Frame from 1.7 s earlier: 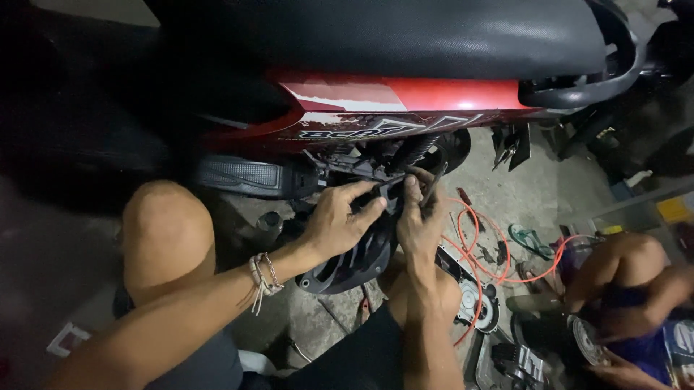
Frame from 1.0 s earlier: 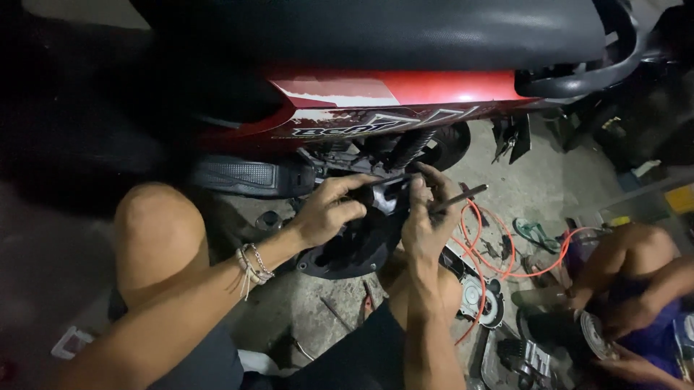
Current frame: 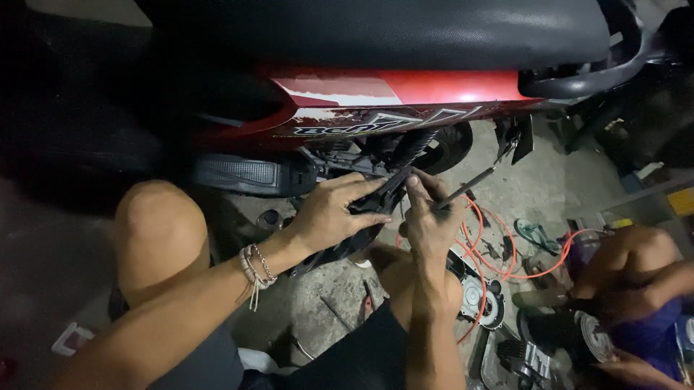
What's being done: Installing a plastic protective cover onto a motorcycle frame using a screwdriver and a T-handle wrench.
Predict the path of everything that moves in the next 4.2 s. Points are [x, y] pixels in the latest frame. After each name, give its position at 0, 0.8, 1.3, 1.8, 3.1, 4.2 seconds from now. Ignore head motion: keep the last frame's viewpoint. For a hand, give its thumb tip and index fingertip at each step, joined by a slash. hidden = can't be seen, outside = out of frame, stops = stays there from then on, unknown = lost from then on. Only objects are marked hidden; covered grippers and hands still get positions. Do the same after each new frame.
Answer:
black plastic protective cover: [352, 230] [340, 237] [341, 232] [364, 190] [373, 204] [373, 183]
long metal screwdriver shaft: [466, 186] [454, 208] [412, 225] [497, 234] [473, 232] [485, 209]
left hand: [387, 220]/[388, 182] [373, 212]/[374, 184] [368, 217]/[364, 198] [369, 203]/[380, 171] [390, 210]/[391, 192] [377, 202]/[365, 146]
right hand: [415, 181]/[416, 172] [400, 198]/[412, 170] [374, 211]/[379, 187] [423, 201]/[435, 186] [398, 204]/[410, 194] [422, 182]/[433, 183]

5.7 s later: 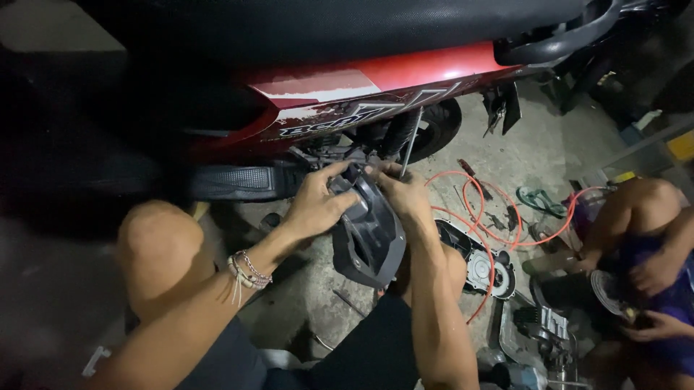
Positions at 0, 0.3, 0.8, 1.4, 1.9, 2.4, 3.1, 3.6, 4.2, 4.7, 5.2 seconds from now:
black plastic protective cover: [367, 230] [364, 221] [354, 237] [344, 237] [330, 240] [323, 247] [343, 210] [338, 213] [331, 216] [334, 225] [333, 232]
long metal screwdriver shaft: [412, 141] [431, 141] [409, 163] [382, 188] hidden hidden [385, 245] [388, 233] [368, 218] [380, 216] [386, 209]
left hand: [364, 202]/[360, 165] [357, 193]/[352, 161] [349, 206]/[363, 156] [345, 206]/[363, 163] [349, 206]/[359, 166] [346, 213]/[361, 175] [347, 218]/[359, 181] [345, 197]/[351, 189] [340, 194]/[343, 181] [349, 203]/[337, 185] [339, 205]/[336, 191]
right hand: [369, 176]/[374, 175] [385, 158]/[386, 159] [352, 195]/[363, 165] [350, 194]/[364, 176] [356, 200]/[362, 186] [351, 208]/[366, 191] [360, 205]/[371, 189] [356, 199]/[363, 184] [354, 197]/[360, 186] [357, 197]/[357, 185] [352, 202]/[360, 190]

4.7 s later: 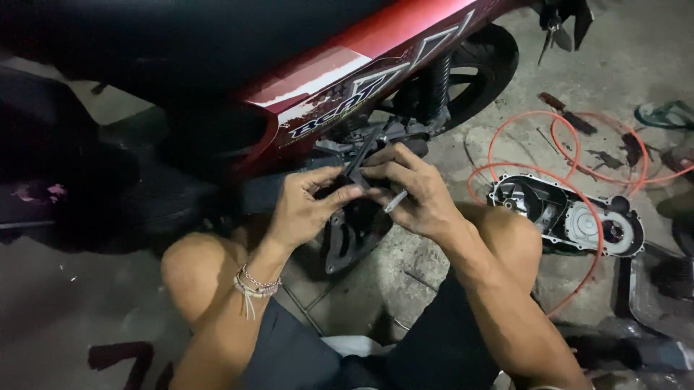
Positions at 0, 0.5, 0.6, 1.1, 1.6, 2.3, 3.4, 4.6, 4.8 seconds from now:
black plastic protective cover: [351, 219] [352, 226] [352, 227] [358, 240] [368, 253] [357, 266] [337, 240] [344, 234] [344, 225]
long metal screwdriver shaft: [396, 200] [401, 190] [403, 190] [402, 152] [418, 124] [501, 112] [467, 263] [456, 230] [448, 223]
left hand: [364, 193]/[353, 175] [355, 196]/[351, 182] [368, 213]/[354, 159] [357, 181]/[352, 142] [363, 233]/[397, 170] [358, 269]/[403, 216] [310, 213]/[326, 145] [307, 203]/[294, 162] [316, 196]/[297, 155]
right hand: [366, 185]/[362, 173] [364, 192]/[366, 178] [362, 190]/[369, 173] [358, 192]/[353, 160] [407, 148]/[400, 142] [517, 102]/[489, 115] [385, 238]/[386, 217] [382, 198]/[385, 179] [377, 198]/[375, 181]

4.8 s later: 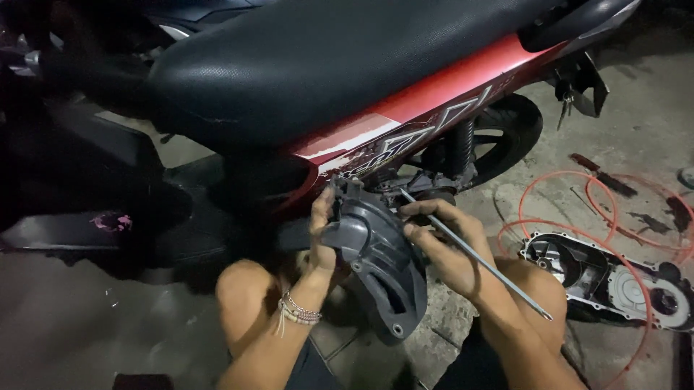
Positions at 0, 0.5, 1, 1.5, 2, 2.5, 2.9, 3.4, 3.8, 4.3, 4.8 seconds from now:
black plastic protective cover: [375, 255] [373, 258] [377, 274] [390, 289] [396, 269] [389, 265] [383, 247] [383, 239] [387, 239] [384, 222] [386, 224]
long metal screwdriver shaft: [476, 255] [472, 258] [464, 262] [448, 267] [445, 268] [452, 261] [492, 259] [488, 262] [473, 282] [484, 279] [492, 270]
left hand: [349, 227]/[334, 189] [331, 208]/[329, 185] [336, 203]/[354, 196] [384, 241]/[383, 210] [398, 259]/[385, 236] [385, 231]/[377, 230] [388, 218]/[375, 213] [381, 222]/[377, 210] [380, 221]/[380, 211] [374, 216]/[378, 211] [380, 217]/[378, 213]
right hand: [409, 228]/[407, 213] [405, 228]/[406, 215] [400, 228]/[399, 215] [382, 245]/[390, 213] [396, 228]/[403, 209] [394, 226]/[402, 202] [422, 220]/[433, 209] [413, 221]/[429, 219] [407, 219]/[421, 225] [407, 227]/[415, 221] [413, 219]/[416, 215]

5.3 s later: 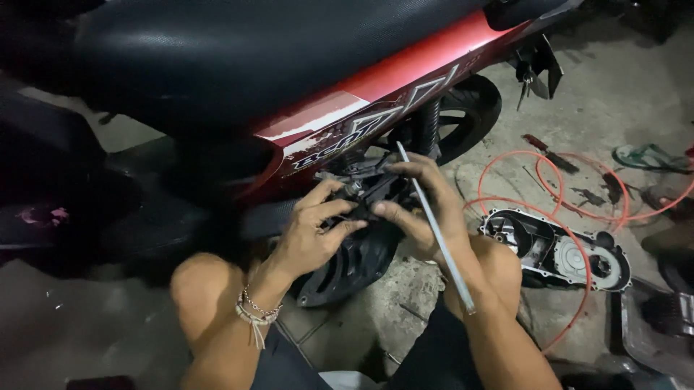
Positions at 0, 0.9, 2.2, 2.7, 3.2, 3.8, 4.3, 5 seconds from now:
black plastic protective cover: [352, 249] [337, 260] [356, 187] [306, 156] [270, 145] [238, 142] [314, 214] [328, 211]
long metal screwdriver shaft: [436, 227] [442, 227] [473, 226] [419, 268] [467, 267] [395, 154] [493, 186] [476, 183]
left hand: [362, 221]/[359, 213] [360, 229]/[352, 222] [290, 211]/[301, 189] [341, 195]/[337, 174] [306, 173]/[289, 146] [282, 176]/[287, 157] [295, 246]/[348, 234] [304, 252]/[312, 233]
right hand: [376, 203]/[391, 167] [370, 218]/[377, 192] [440, 202]/[433, 188] [377, 228]/[375, 203] [416, 215]/[415, 201] [407, 198]/[394, 209] [501, 189]/[478, 184] [473, 189]/[456, 184]

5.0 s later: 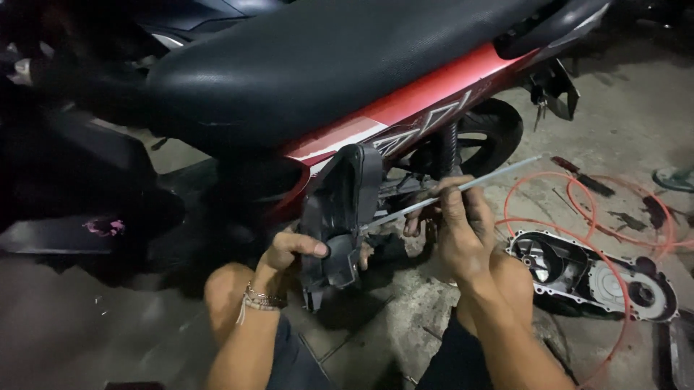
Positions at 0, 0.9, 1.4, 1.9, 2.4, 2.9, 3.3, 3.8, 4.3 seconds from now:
black plastic protective cover: [338, 222] [391, 212] [338, 183] [235, 174] [217, 175] [194, 171] [209, 170] [251, 174] [234, 168]
long metal screwdriver shaft: [455, 190] [473, 159] [441, 177] [397, 213] [375, 224] [371, 216] [368, 216] [371, 219] [425, 164]
brown screwdriver handle: hidden hidden [372, 230] [297, 210] [272, 209] [258, 203] [269, 206] [309, 206] [374, 212]
left hand: [314, 259]/[323, 243] [366, 249]/[371, 241] [324, 188]/[331, 191] [226, 178]/[241, 176] [192, 176]/[224, 179] [178, 178]/[206, 177] [188, 177]/[219, 175] [249, 168]/[266, 174] [255, 157]/[274, 164]
right hand: [452, 195]/[438, 191] [448, 190]/[446, 187] [442, 168]/[433, 178] [381, 203]/[383, 206] [362, 224]/[365, 219] [350, 220]/[363, 213] [347, 220]/[357, 213] [329, 216]/[334, 212] [397, 183]/[397, 169]

